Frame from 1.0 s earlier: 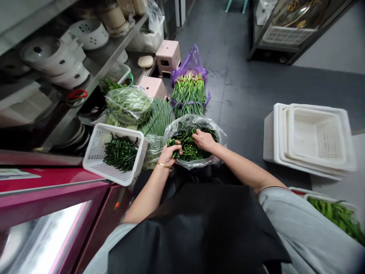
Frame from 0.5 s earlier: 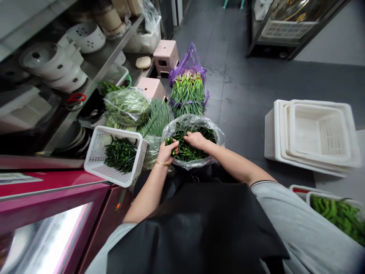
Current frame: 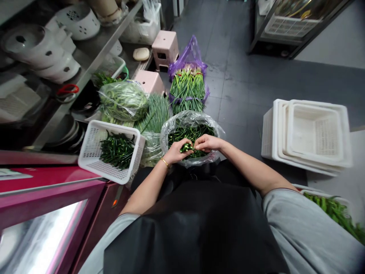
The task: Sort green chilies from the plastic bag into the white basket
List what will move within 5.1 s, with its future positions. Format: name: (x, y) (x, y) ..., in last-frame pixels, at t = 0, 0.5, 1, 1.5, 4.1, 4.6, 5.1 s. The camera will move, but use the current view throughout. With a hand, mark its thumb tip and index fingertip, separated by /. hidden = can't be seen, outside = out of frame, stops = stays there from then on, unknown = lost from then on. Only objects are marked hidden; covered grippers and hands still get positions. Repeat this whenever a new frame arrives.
handful of green chilies: (186, 148) (183, 149) (179, 152) (178, 144) hidden hidden hidden
left hand: (194, 153)/(192, 148) (192, 156)/(188, 148) (190, 149)/(188, 145) (186, 140)/(182, 137) (181, 152)/(182, 149) unknown
right hand: (196, 150)/(195, 151) (191, 150)/(193, 151) (185, 129)/(191, 132) (187, 153)/(192, 157) (204, 138)/(204, 129) (203, 141)/(203, 138) (203, 155)/(199, 150)

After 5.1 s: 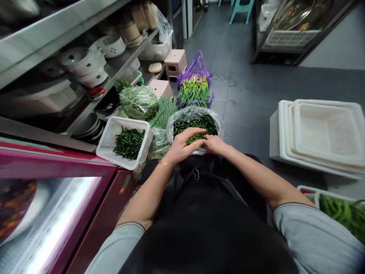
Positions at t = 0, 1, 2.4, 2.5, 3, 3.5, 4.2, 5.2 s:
handful of green chilies: hidden (195, 131) (186, 136) (187, 135) (192, 127) (186, 136) (194, 137) (188, 132)
left hand: (197, 144)/(200, 141) (201, 126)/(197, 131) (188, 129)/(190, 132) (187, 130)/(190, 131) (200, 127)/(197, 130) (190, 131)/(192, 130) (200, 126)/(200, 133) (197, 129)/(195, 133)
right hand: (206, 145)/(202, 142) (200, 131)/(201, 131) (200, 137)/(204, 139) (202, 135)/(205, 137) (199, 133)/(199, 137) (203, 138)/(205, 140) (203, 134)/(205, 139) (199, 132)/(199, 130)

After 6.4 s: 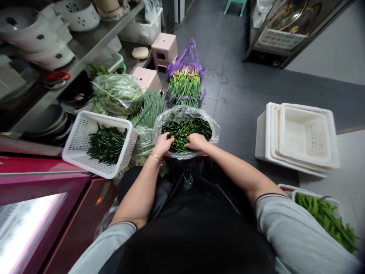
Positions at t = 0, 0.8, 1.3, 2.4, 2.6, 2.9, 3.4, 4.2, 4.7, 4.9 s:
handful of green chilies: (169, 137) (169, 137) (164, 139) (170, 137) (160, 139) (161, 139) (166, 134) (167, 138) (167, 134) (171, 131)
left hand: (176, 140)/(174, 140) (177, 134)/(176, 136) (167, 132)/(166, 130) (177, 132)/(174, 134) (164, 131)/(163, 132) (166, 131)/(164, 130) (178, 132)/(173, 134) (171, 133)/(170, 131) (177, 131)/(174, 132) (181, 127)/(177, 129)
right hand: (186, 144)/(189, 143) (181, 136)/(176, 131) (189, 128)/(192, 129) (183, 142)/(186, 148) (183, 137)/(184, 134) (196, 138)/(191, 134) (184, 139)/(188, 139) (192, 131)/(192, 132) (183, 132)/(184, 131) (183, 133)/(185, 133)

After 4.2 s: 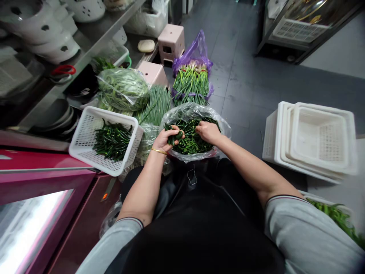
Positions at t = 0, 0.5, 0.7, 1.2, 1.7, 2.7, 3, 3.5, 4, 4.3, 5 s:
handful of green chilies: (174, 137) (174, 134) (178, 130) (174, 128) (168, 137) (185, 133) (168, 125) (174, 130) (163, 124) (179, 130) (186, 131)
left hand: (178, 132)/(177, 130) (185, 130)/(181, 131) (189, 126)/(184, 128) (187, 126)/(181, 128) (171, 128)/(168, 128) (190, 136)/(191, 131) (179, 129)/(179, 128) (182, 134)/(182, 131) (178, 126)/(177, 125) (189, 135)/(187, 129) (192, 136)/(188, 136)
right hand: (199, 130)/(199, 131) (190, 131)/(190, 129) (190, 132)/(192, 132) (189, 134)/(192, 142) (195, 143)/(197, 140) (195, 133)/(197, 134) (195, 140)/(196, 141) (196, 138)/(197, 140) (185, 134)/(186, 133) (196, 126)/(197, 127) (191, 125)/(196, 135)

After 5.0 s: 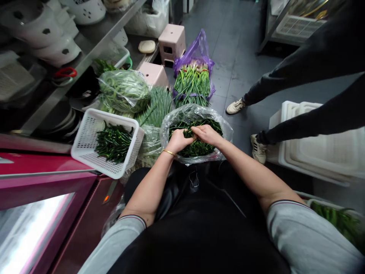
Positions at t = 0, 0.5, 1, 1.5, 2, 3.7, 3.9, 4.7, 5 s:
handful of green chilies: (188, 133) (190, 135) (190, 135) (194, 136) (107, 128) hidden hidden hidden hidden
left hand: (194, 139)/(190, 139) (196, 139)/(191, 139) (195, 141)/(192, 140) (196, 144)/(195, 143) (122, 127)/(115, 126) (161, 100)/(162, 112) (153, 98)/(158, 109) (169, 118)/(165, 114) (180, 151)/(186, 142)
right hand: (193, 128)/(198, 138) (195, 130)/(198, 138) (194, 134)/(196, 142) (193, 132)/(195, 136) (205, 125)/(206, 119) (161, 123)/(163, 122) (169, 129)/(169, 125) (199, 147)/(193, 138) (218, 124)/(210, 122)

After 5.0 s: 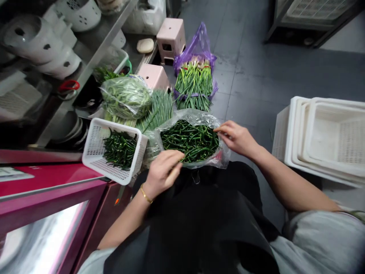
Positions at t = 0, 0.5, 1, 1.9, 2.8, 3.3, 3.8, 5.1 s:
handful of green chilies: hidden hidden (190, 152) (184, 181) (188, 144) (182, 144) (170, 143) (186, 137)
left hand: (179, 164)/(185, 154) (181, 148)/(182, 144) (192, 152)/(191, 155) (187, 175)/(186, 183) (193, 143)/(188, 149) (187, 146)/(186, 149) (179, 142)/(178, 143) (192, 138)/(193, 138)
right hand: (217, 135)/(209, 132) (189, 137)/(189, 136) (194, 145)/(194, 144) (203, 146)/(203, 158) (189, 138)/(191, 141) (183, 142)/(192, 149) (192, 150)/(191, 146) (194, 134)/(192, 133)

